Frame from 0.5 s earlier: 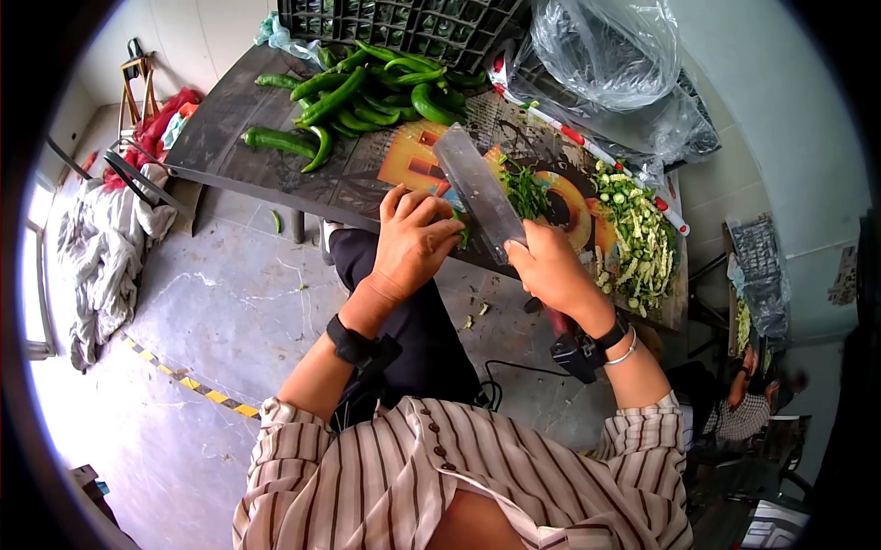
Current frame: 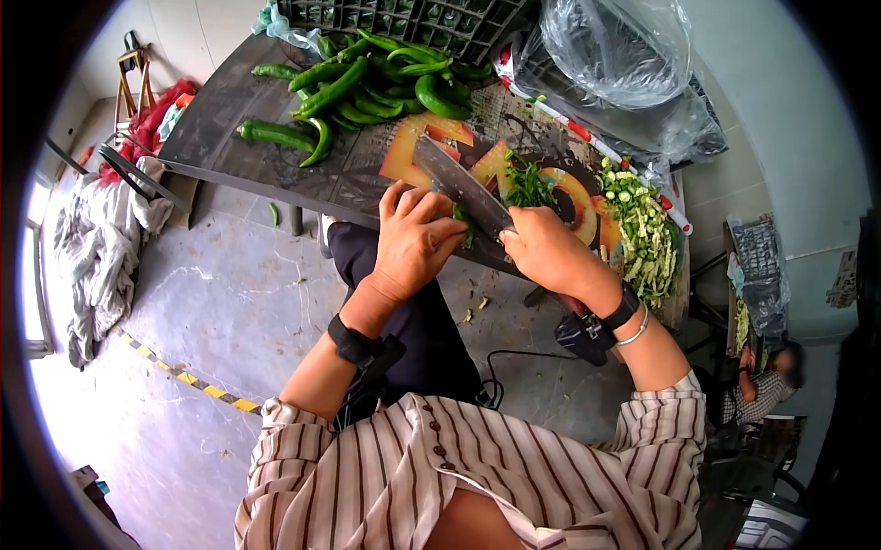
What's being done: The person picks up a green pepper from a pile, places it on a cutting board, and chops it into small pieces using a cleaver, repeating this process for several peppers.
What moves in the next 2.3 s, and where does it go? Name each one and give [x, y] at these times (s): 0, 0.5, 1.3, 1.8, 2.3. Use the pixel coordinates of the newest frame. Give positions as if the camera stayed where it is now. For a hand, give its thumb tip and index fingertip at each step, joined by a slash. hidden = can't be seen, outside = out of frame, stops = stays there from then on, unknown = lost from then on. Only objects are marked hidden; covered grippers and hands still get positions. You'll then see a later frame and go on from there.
steel cleaver: [465, 190] [457, 153] [437, 148] [455, 184] [430, 167]
right hand: [502, 229]/[512, 229] [490, 199]/[503, 203] [468, 188]/[487, 193] [492, 227]/[510, 229] [465, 207]/[481, 204]

